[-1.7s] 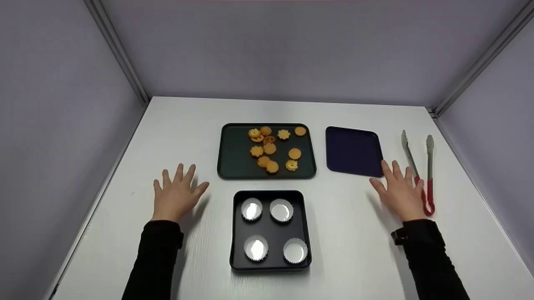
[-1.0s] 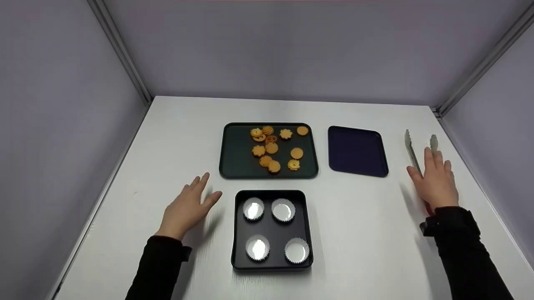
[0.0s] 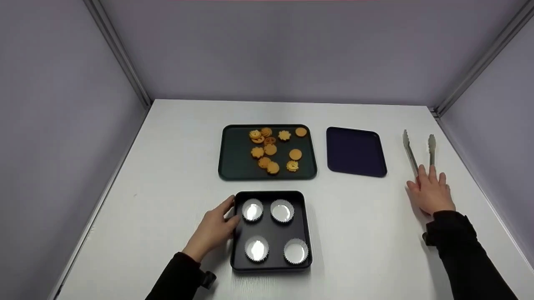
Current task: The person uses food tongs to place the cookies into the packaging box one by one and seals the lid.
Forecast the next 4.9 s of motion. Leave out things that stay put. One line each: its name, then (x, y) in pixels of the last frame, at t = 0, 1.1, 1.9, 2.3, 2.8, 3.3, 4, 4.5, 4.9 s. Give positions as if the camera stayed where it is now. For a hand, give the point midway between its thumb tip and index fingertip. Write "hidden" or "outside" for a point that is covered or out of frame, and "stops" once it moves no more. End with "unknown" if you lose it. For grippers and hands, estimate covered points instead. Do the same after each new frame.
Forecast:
metal tongs with red handle: (422, 170) (429, 185) (428, 179) (429, 167) (375, 156) (335, 167) (325, 171) (329, 168) (329, 167)
right hand: (414, 173) (420, 199) (428, 185) (427, 173) (378, 157) (337, 171) (328, 179) (330, 173) (331, 171)

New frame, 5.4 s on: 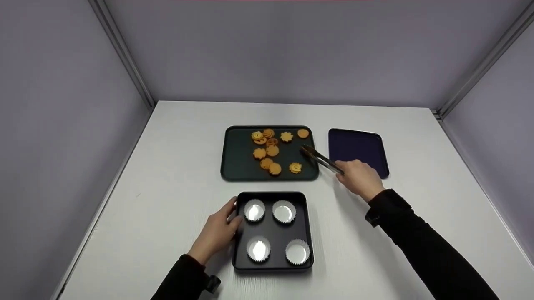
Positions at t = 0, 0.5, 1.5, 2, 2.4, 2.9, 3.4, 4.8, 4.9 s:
metal tongs with red handle: (335, 167) (335, 168) (344, 209) (340, 211) (338, 210) (337, 211) (342, 209) (345, 176) (345, 175)
plain round cookie: (306, 150) (306, 149) (288, 203) (285, 207) (284, 207) (283, 209) stops
right hand: (336, 175) (337, 173) (342, 210) (337, 211) (334, 212) (335, 212) (339, 210) (343, 179) (342, 178)

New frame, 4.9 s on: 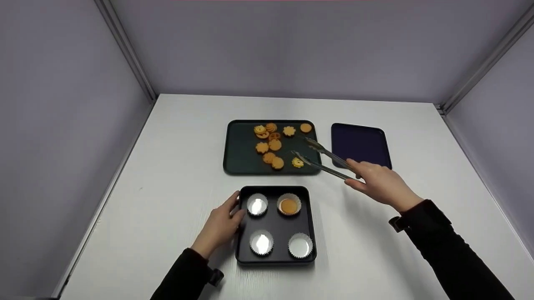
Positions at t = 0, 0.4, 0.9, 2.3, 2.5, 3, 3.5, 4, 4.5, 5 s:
metal tongs with red handle: (349, 170) (345, 176) (345, 174) (347, 170) (346, 168) (341, 175) (329, 192) (317, 201) (316, 200) (312, 200)
yellow cookie with dark specks: (298, 163) (298, 163) (298, 162) (299, 158) (298, 155) (278, 160) (262, 188) (257, 203) stops
right hand: (346, 173) (343, 180) (342, 176) (343, 171) (343, 171) (336, 178) (324, 195) (315, 203) (312, 202) (309, 202)

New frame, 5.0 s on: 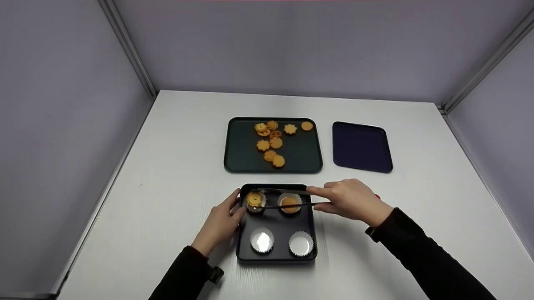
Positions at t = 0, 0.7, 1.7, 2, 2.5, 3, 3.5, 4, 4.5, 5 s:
metal tongs with red handle: (314, 198) (324, 193) (328, 170) (326, 172) (326, 174) (327, 173) (326, 172) (328, 172) (333, 172) (343, 171)
round swirl cookie: (279, 161) (279, 161) (279, 161) (279, 161) (279, 161) (280, 161) (280, 161) (287, 162) (293, 162) (299, 161)
right hand: (310, 201) (319, 196) (325, 174) (326, 178) (326, 179) (327, 179) (326, 180) (326, 180) (332, 180) (338, 172)

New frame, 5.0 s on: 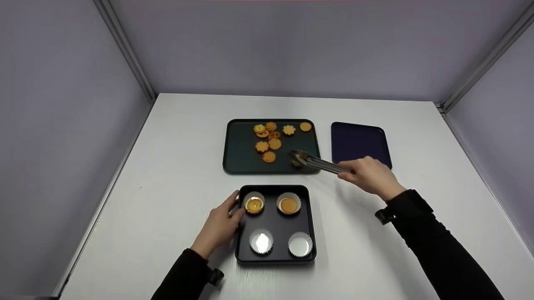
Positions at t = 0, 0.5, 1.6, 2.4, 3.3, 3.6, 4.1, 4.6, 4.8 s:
metal tongs with red handle: (341, 171) (346, 172) (348, 171) (352, 170) (377, 211) (380, 221) (378, 226) stops
round swirl cookie: (297, 162) (298, 166) (299, 159) (302, 154) (297, 209) (300, 225) (301, 237) stops
right hand: (337, 172) (342, 175) (344, 174) (350, 176) (371, 212) (373, 224) (375, 233) stops

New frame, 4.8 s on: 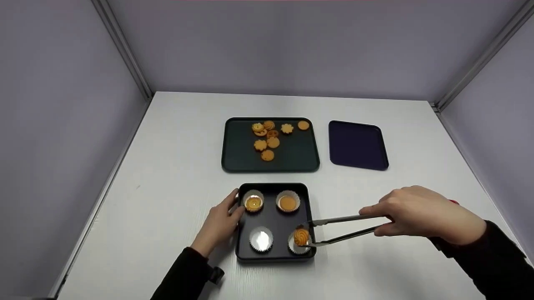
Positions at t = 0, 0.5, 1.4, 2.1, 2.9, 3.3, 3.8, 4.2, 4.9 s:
metal tongs with red handle: (376, 222) (377, 222) (362, 225) (355, 225) (356, 225) (358, 220) (356, 221) (360, 215) (362, 171)
round swirl cookie: (301, 238) (291, 245) (291, 244) (290, 243) (291, 234) (293, 227) stops
silver foil baking cup: (299, 242) (296, 242) (295, 242) (294, 242) (294, 233) (297, 227) stops
right hand: (373, 229) (372, 228) (357, 231) (357, 228) (354, 227) (354, 223) (356, 221) (358, 216) (356, 173)

